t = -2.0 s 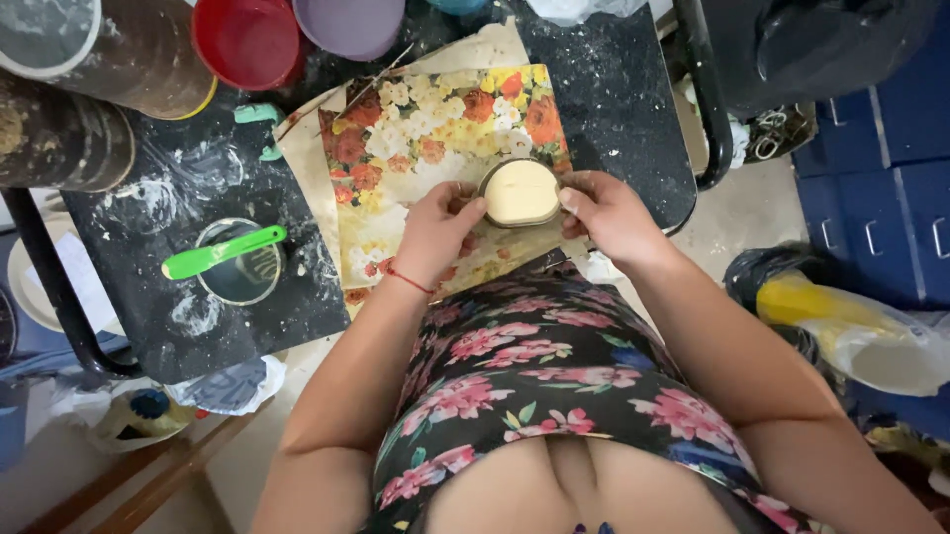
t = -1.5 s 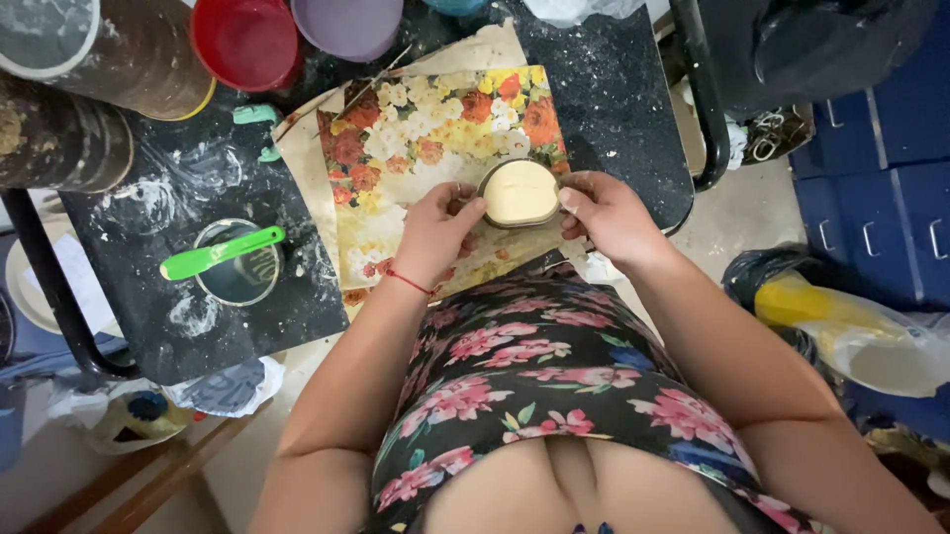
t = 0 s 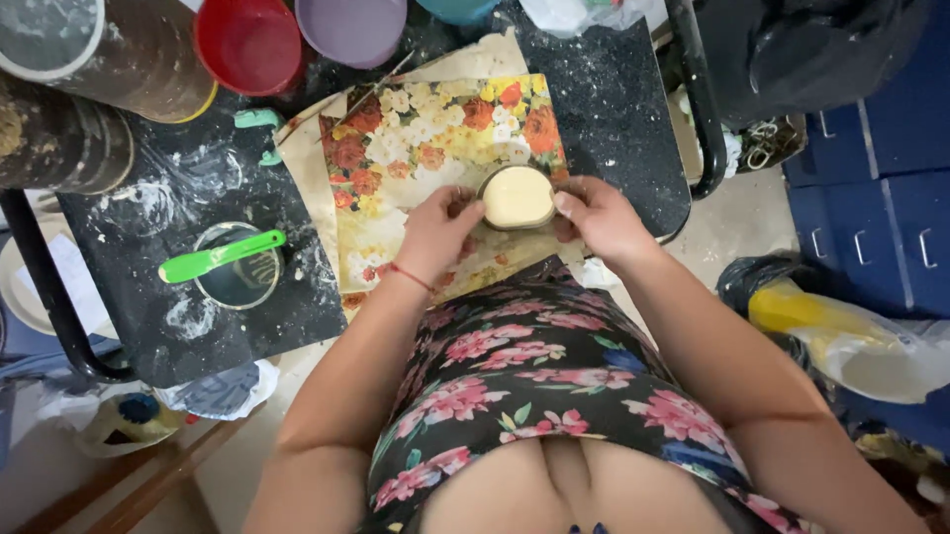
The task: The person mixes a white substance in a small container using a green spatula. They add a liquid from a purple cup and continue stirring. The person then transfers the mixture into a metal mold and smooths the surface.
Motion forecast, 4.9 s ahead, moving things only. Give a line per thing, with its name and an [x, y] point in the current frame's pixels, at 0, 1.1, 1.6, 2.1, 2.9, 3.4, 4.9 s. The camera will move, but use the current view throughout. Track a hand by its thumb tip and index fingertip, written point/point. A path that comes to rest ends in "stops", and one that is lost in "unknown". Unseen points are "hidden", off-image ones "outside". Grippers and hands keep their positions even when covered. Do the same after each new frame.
left hand: [484, 204]/[473, 201] [483, 203]/[472, 198] [480, 199]/[468, 196] [488, 201]/[474, 197] [221, 294]/[160, 277] [277, 273]/[195, 223] [292, 276]/[197, 224]
right hand: [557, 196]/[552, 188] [561, 199]/[559, 191] [561, 194]/[562, 188] [557, 195]/[558, 190] [374, 230]/[382, 254] [323, 282]/[272, 270] [292, 293]/[263, 271]

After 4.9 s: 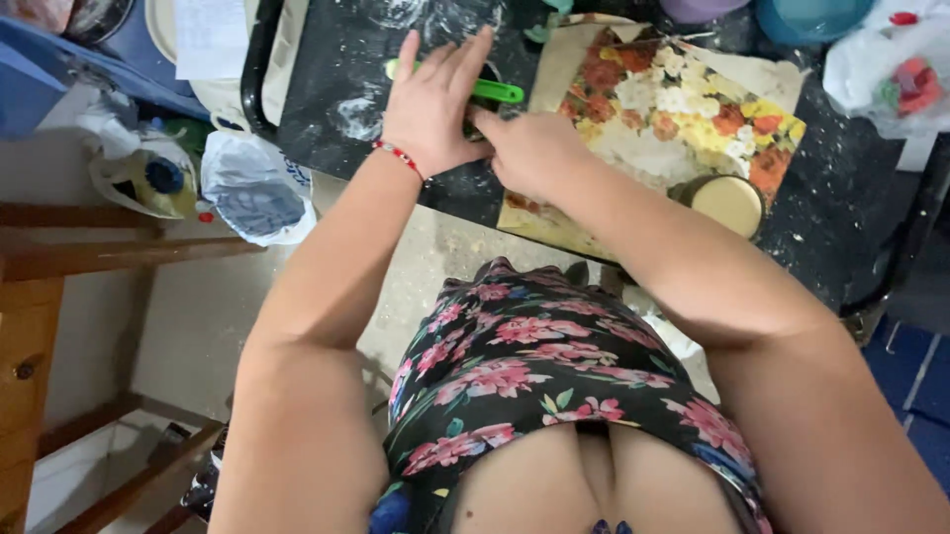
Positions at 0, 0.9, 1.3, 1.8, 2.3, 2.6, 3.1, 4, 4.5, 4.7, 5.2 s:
left hand: [492, 140]/[486, 33] [509, 164]/[498, 35] [676, 203]/[667, 182] [694, 199]/[667, 184] [687, 207]/[667, 195] [688, 204]/[667, 193] [690, 200]/[670, 188] [696, 202]/[672, 191] stops
right hand: [492, 153]/[477, 118] [617, 191]/[610, 152] [768, 230]/[754, 225] [746, 230]/[736, 227] [755, 238]/[745, 235] [759, 238]/[750, 232] [753, 237]/[745, 231] [758, 234]/[750, 230] [749, 231]/[743, 227] [761, 236]/[752, 230] [749, 231]/[741, 227]

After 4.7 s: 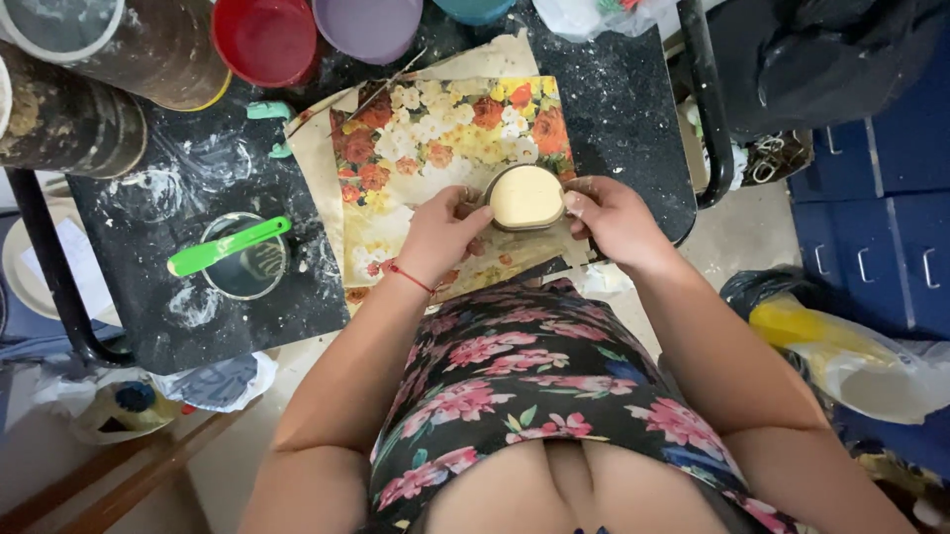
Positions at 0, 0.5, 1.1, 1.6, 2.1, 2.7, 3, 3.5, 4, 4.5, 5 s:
left hand: [491, 210]/[479, 201] [491, 212]/[472, 201] [332, 270]/[293, 236] [308, 295]/[196, 209] [306, 260]/[203, 211] [310, 281]/[214, 201] [326, 290]/[244, 237] [373, 302]/[322, 257] [307, 310]/[200, 230] [295, 262]/[196, 219] [313, 286]/[202, 217]
right hand: [571, 198]/[571, 190] [561, 198]/[562, 191] [487, 166]/[524, 175] [316, 269]/[285, 257] [288, 277]/[257, 268] [413, 191]/[396, 180] [555, 195]/[542, 197] [576, 244]/[564, 255] [348, 295]/[312, 277] [303, 272]/[264, 271] [402, 262]/[345, 208]

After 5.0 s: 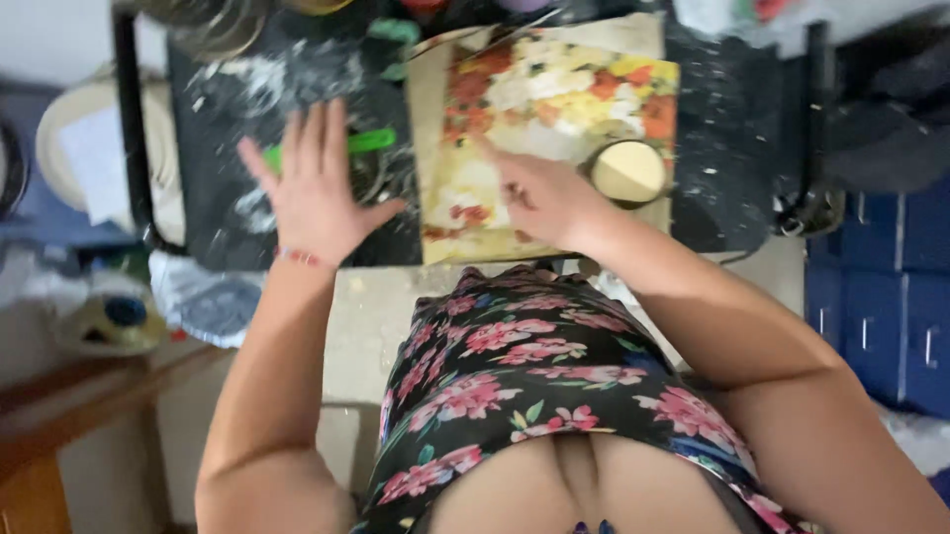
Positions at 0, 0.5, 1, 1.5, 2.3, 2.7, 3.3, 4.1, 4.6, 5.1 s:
left hand: [405, 206]/[332, 103] [589, 175]/[569, 169] [594, 170]/[577, 164] [593, 173]/[574, 166] [595, 175]/[575, 168] [596, 176]/[575, 170] [592, 173]/[574, 170] [451, 208]/[423, 172] [395, 217]/[322, 110] [397, 189]/[323, 104]
right hand: [511, 197]/[468, 131] [661, 184]/[656, 171] [659, 187]/[656, 182] [659, 188]/[654, 181] [658, 186]/[653, 179] [654, 186]/[649, 180] [661, 184]/[657, 177] [591, 132]/[616, 152] [411, 200]/[382, 189] [395, 210]/[353, 181]

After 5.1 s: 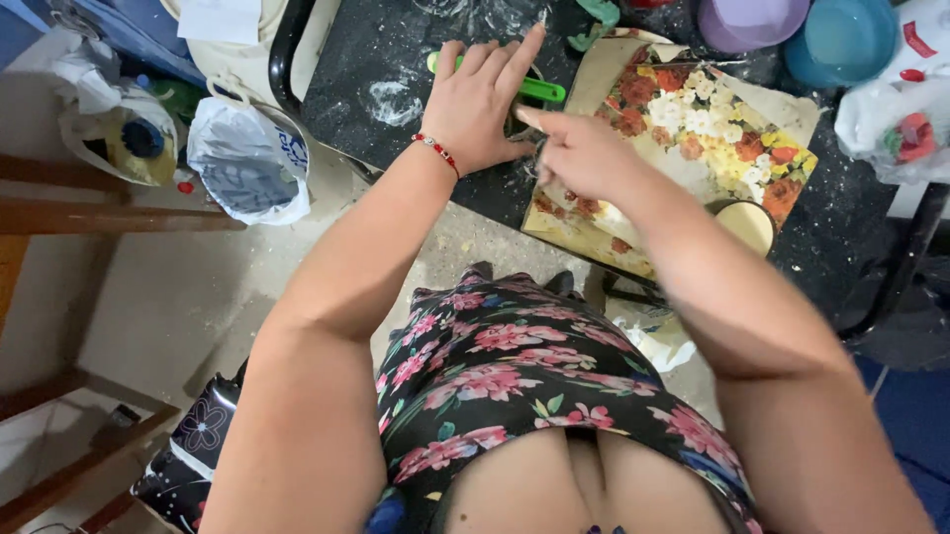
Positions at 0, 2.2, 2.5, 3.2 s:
metal mold filled with cream plaster: [741, 228] outside outside outside
right hand: [546, 162]/[514, 117] outside outside outside

